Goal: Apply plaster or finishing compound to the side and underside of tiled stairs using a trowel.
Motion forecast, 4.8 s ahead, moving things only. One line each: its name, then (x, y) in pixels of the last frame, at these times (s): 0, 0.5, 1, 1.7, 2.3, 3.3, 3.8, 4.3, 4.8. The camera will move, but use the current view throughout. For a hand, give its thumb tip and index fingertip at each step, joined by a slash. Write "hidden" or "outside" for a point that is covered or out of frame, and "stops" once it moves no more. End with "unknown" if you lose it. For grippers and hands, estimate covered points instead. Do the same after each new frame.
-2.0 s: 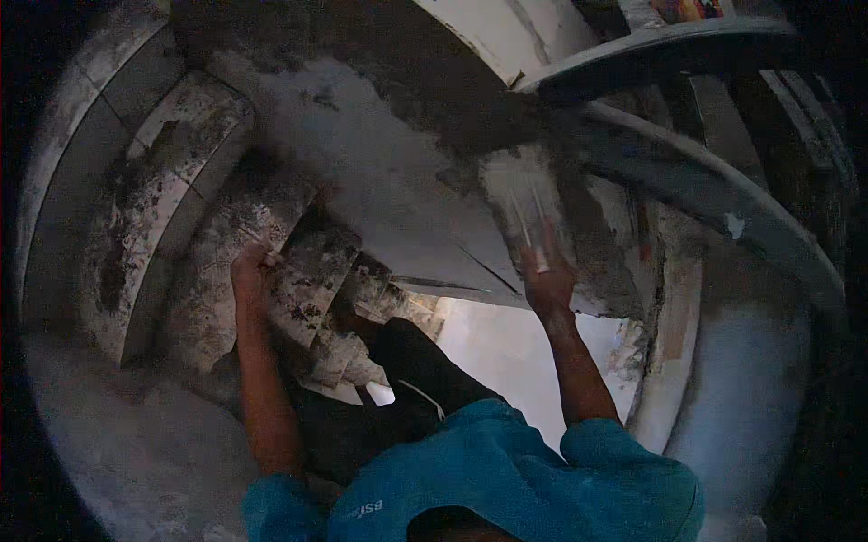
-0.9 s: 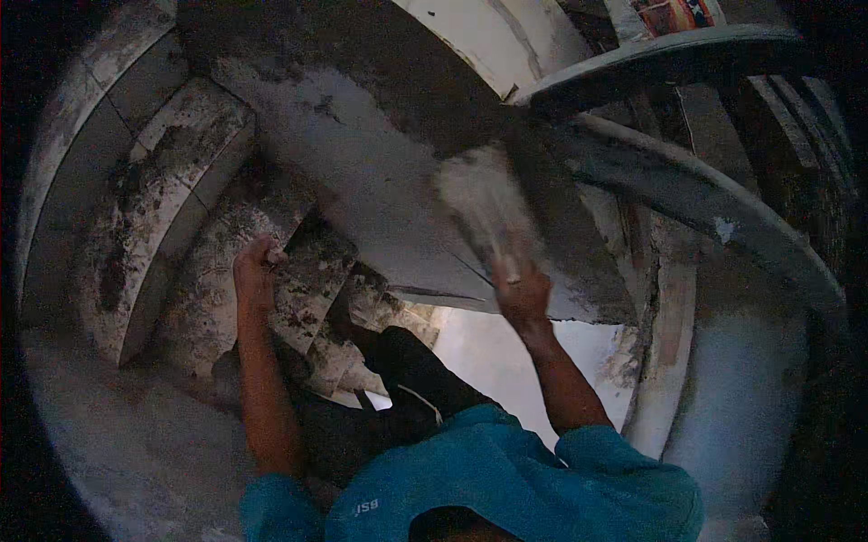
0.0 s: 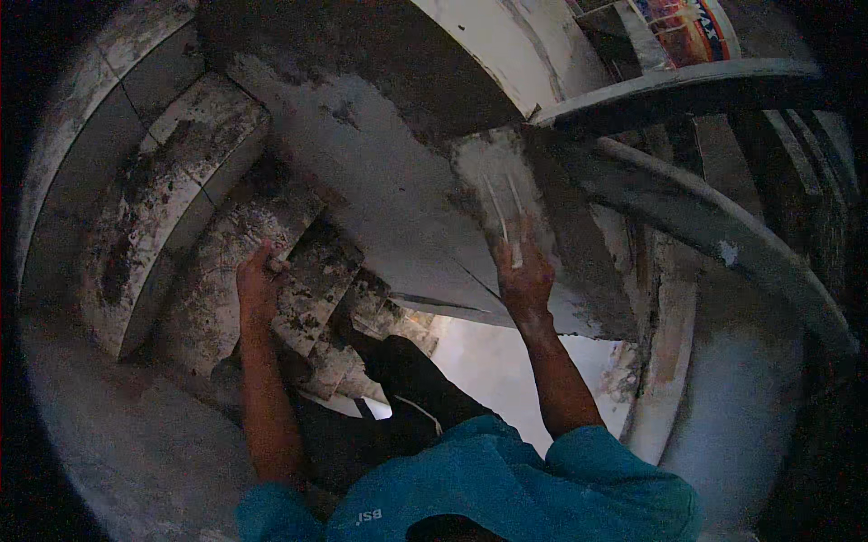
rectangular plastering trowel: (503, 201) (383, 177) (394, 123) (562, 265) (457, 257) (555, 276) (530, 312) (523, 303) (529, 278)
left hand: (268, 243)/(276, 247) (264, 238)/(274, 249) (269, 233)/(275, 244) (260, 237)/(271, 246) (260, 236)/(270, 238) (285, 257)/(285, 257) (247, 300)/(236, 294) (226, 339)/(216, 326) (183, 370)/(192, 367)
right hand: (505, 241)/(530, 210) (397, 215)/(409, 176) (399, 174)/(422, 136) (555, 301)/(573, 272) (462, 301)/(471, 263) (549, 305)/(568, 284) (527, 327)/(541, 302) (519, 324)/(535, 302) (524, 307)/(537, 283)

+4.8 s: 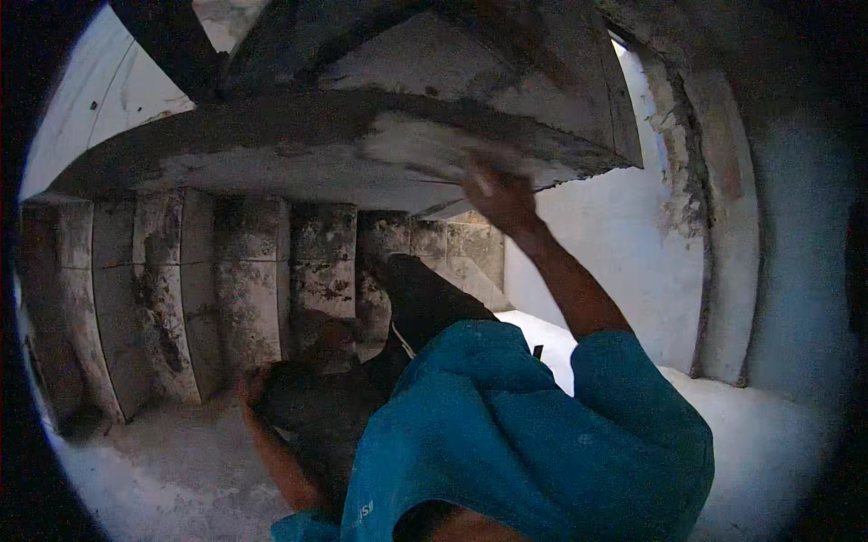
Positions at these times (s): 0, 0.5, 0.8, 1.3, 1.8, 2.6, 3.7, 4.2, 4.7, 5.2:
rectangular plastering trowel: (450, 153) (522, 146) (500, 200) (466, 146) (417, 202) (553, 168) (531, 197) (508, 193) (457, 126) (581, 162)
left hand: (248, 367)/(259, 361) (255, 351)/(247, 345) (261, 348)/(247, 341) (266, 363)/(255, 360) (250, 329)/(244, 335) (255, 332)/(247, 312) (213, 303)/(185, 287) (215, 222)/(207, 191) (211, 218)/(216, 196) (223, 210)/(228, 194)
right hand: (462, 185)/(464, 154) (526, 180)/(531, 148) (515, 216)/(517, 189) (480, 177)/(488, 147) (435, 225)/(425, 198) (545, 185)/(555, 169) (527, 217)/(530, 198) (503, 209)/(517, 201) (440, 157)/(452, 146) (573, 187)/(590, 187)

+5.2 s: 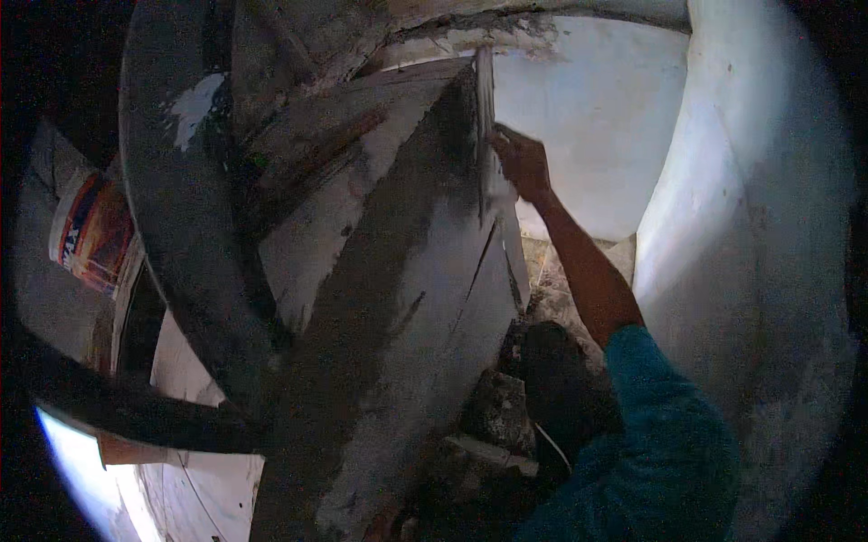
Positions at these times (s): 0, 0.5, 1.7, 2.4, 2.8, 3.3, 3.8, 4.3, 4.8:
rectangular plastering trowel: (486, 133) (483, 120) (372, 428) (353, 469) (377, 409) (465, 277) (385, 339) (351, 455) (320, 446)
left hand: (421, 500)/(411, 489) (431, 483)/(422, 473) (396, 509)/(385, 508) (383, 531)/(379, 527) outside/(382, 537) outside/(384, 535) outside/(378, 536) stops
right hand: (511, 143)/(513, 127) (525, 133)/(526, 127) (403, 418)/(396, 394) (378, 461)/(369, 442) (405, 409)/(384, 390) (479, 315)/(474, 292) (413, 357)/(406, 334) (389, 467)/(370, 441) (359, 464)/(340, 440)

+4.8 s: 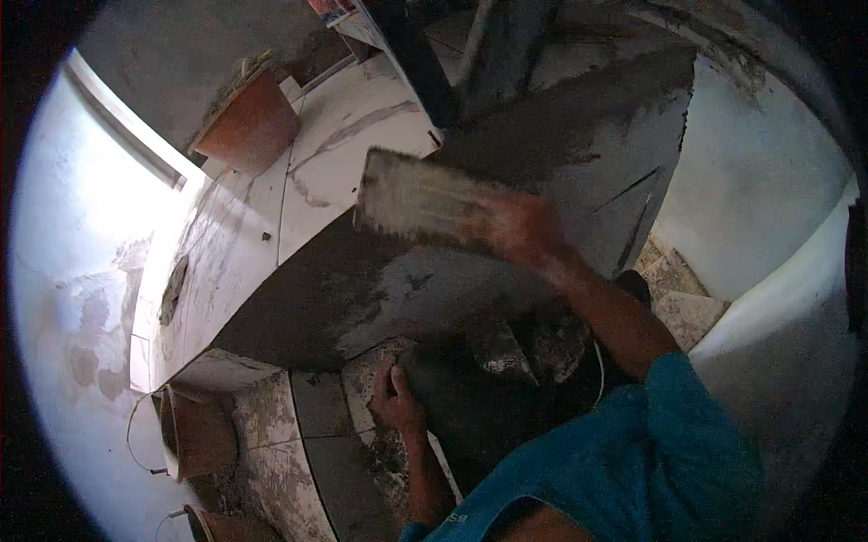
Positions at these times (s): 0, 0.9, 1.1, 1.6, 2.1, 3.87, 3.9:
rectangular plastering trowel: (441, 206) (537, 225) (610, 147) (499, 194) (426, 289) (617, 108) (599, 121)
left hand: (396, 368)/(390, 359) (391, 374)/(389, 369) (388, 374)/(385, 369) (392, 370)/(391, 360) (398, 366)/(392, 355) (441, 341)/(413, 326) (432, 342)/(406, 332)
right hand: (465, 240)/(461, 213) (564, 227)/(558, 200) (610, 163)/(611, 153) (520, 221)/(521, 201) (446, 300)/(446, 272) (632, 138)/(632, 127) (622, 144)/(624, 129)

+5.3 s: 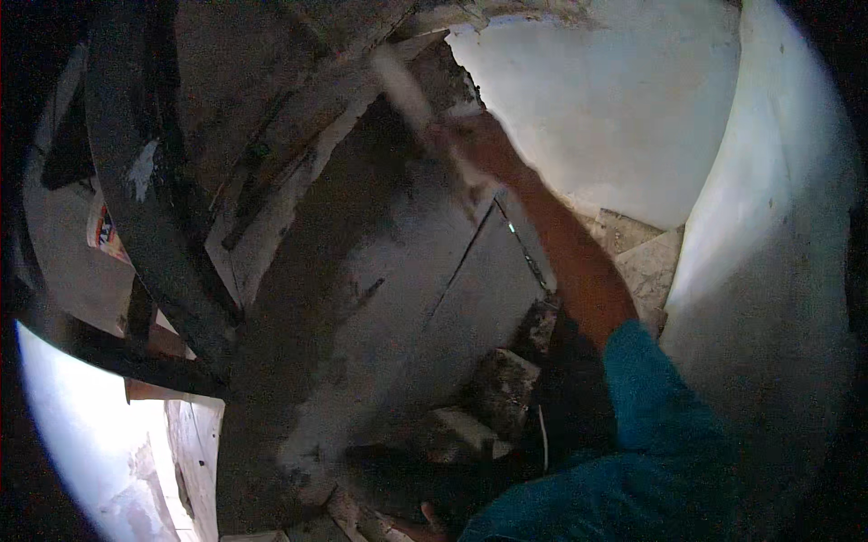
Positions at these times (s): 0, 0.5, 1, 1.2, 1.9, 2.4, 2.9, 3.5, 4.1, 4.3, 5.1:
rectangular plastering trowel: (429, 125) (449, 126) (413, 217) (455, 172) (435, 385) (330, 468) outside outside (378, 537) outside (268, 494)
left hand: (414, 490)/(372, 493) (388, 485)/(339, 481) (374, 480)/(336, 475) (369, 493)/(335, 488) (372, 510)/(352, 509) (372, 515)/(364, 488) outside outside outside/(392, 532) outside/(363, 541) (289, 496)/(286, 503)
right hand: (423, 152)/(434, 153) (457, 135)/(461, 130) (428, 248)/(427, 236) (463, 179)/(459, 175) (441, 405)/(432, 388) (374, 497)/(367, 469) (444, 491)/(435, 478) (540, 355)/(546, 342) (544, 347)/(550, 332) (539, 362)/(543, 344) (535, 364)/(543, 347)

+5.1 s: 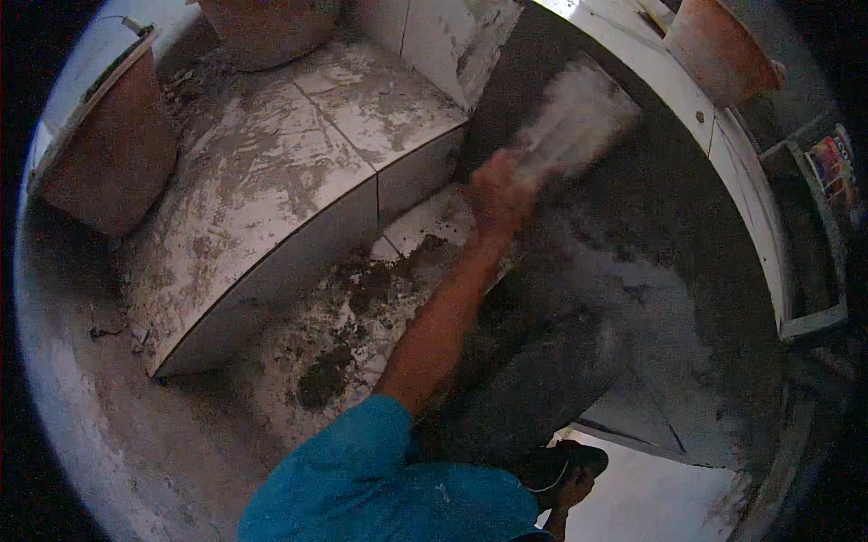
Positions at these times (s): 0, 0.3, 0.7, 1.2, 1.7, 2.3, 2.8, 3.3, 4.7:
rectangular plastering trowel: (559, 138) (547, 151) (623, 216) (589, 219) (539, 174) (588, 229) (593, 138) (590, 118) (578, 173)
left hand: (554, 179)/(529, 155) (552, 195)/(531, 165) (591, 227)/(570, 191) (564, 235)/(551, 201) (525, 204)/(510, 180) (558, 235)/(542, 213) (570, 168)/(547, 144) (581, 164)/(559, 135) (561, 210)/(538, 181)

